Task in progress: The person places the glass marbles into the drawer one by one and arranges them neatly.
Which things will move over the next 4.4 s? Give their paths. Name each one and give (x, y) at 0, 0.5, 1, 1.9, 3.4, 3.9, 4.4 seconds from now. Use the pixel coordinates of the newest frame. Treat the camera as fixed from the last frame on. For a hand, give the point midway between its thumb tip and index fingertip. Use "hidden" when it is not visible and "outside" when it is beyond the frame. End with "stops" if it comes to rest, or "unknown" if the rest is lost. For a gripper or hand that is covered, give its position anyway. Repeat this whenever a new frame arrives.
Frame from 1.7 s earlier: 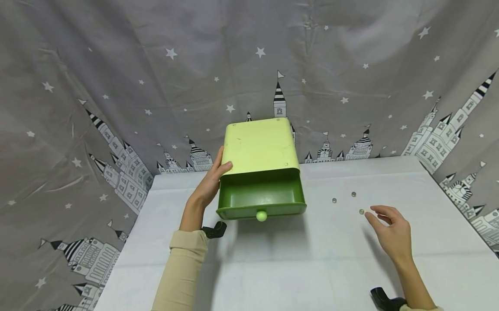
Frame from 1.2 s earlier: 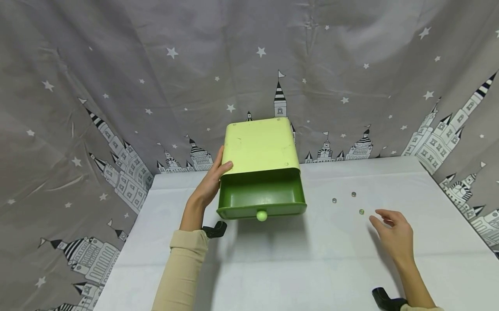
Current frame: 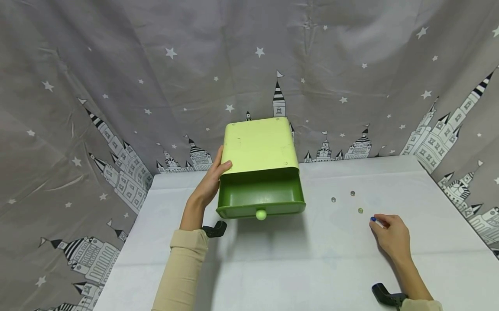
blue glass marble: (373, 219) (372, 220) (372, 221) (371, 220) (369, 215) (356, 213) (338, 206)
right hand: (363, 220) (363, 222) (363, 222) (362, 222) (359, 216) (346, 214) (328, 208)

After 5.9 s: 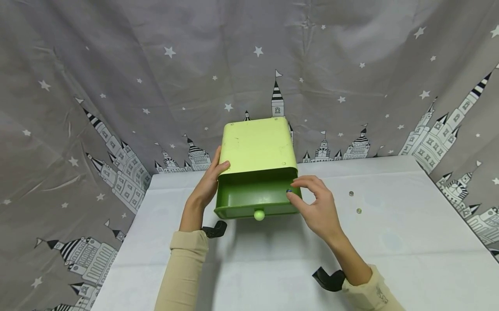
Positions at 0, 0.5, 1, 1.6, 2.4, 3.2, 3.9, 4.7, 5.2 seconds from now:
blue glass marble: (288, 191) (269, 194) (250, 197) hidden hidden hidden hidden hidden hidden
right hand: (279, 191) (280, 192) (283, 192) (288, 193) (304, 193) (316, 195) (322, 199) stops

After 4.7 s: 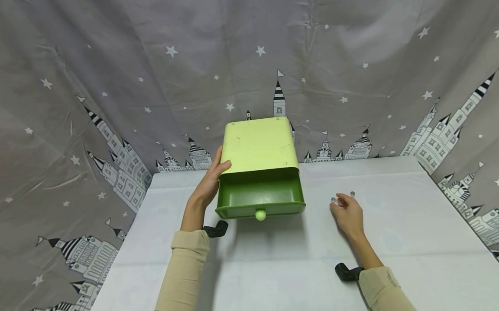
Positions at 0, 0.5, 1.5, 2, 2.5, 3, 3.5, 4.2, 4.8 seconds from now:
clear gray glass marble: (334, 200) (334, 200) hidden hidden hidden hidden (333, 201) (331, 200) (324, 191)
right hand: (325, 199) (323, 199) (322, 203) (322, 203) (323, 203) (325, 202) (324, 202) (321, 201) (314, 191)

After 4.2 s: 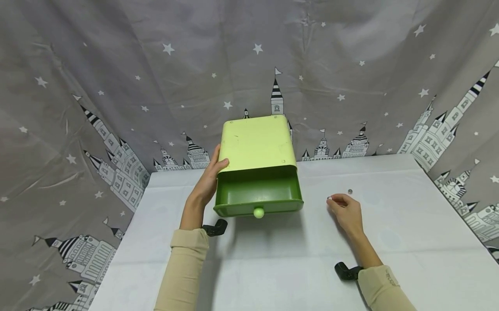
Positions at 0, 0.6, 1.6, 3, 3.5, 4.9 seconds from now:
clear gray glass marble: (329, 198) (322, 188) (298, 184) hidden hidden hidden
right hand: (319, 199) (312, 189) (288, 187) (286, 188) (298, 192) (344, 204)

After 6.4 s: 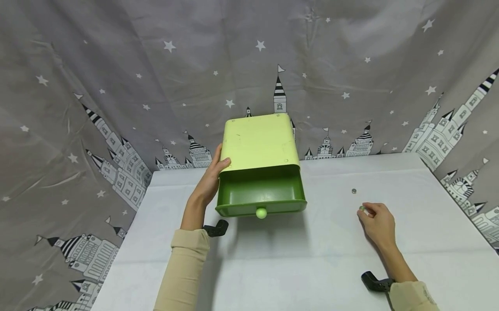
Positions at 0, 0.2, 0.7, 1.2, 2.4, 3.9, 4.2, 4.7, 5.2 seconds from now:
yellow-green glass marble: (362, 208) (361, 208) (361, 209) (360, 210) (361, 209) (333, 197) (319, 195) (302, 190) (292, 187)
right hand: (351, 208) (351, 209) (352, 210) (351, 210) (352, 209) (323, 197) (309, 196) (291, 190) (281, 188)

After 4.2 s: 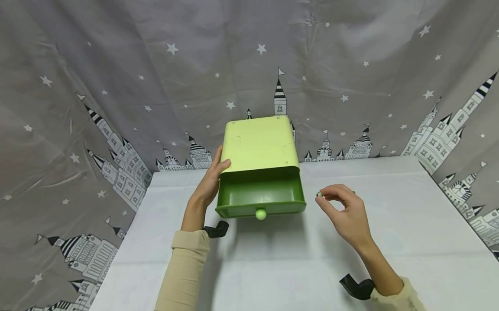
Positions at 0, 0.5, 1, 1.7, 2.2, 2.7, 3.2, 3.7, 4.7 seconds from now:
yellow-green glass marble: (319, 194) (302, 188) (292, 186) hidden hidden hidden hidden hidden hidden
right hand: (308, 197) (291, 191) (281, 189) (283, 188) (295, 183) (326, 180) (345, 185) (348, 187) (344, 191)

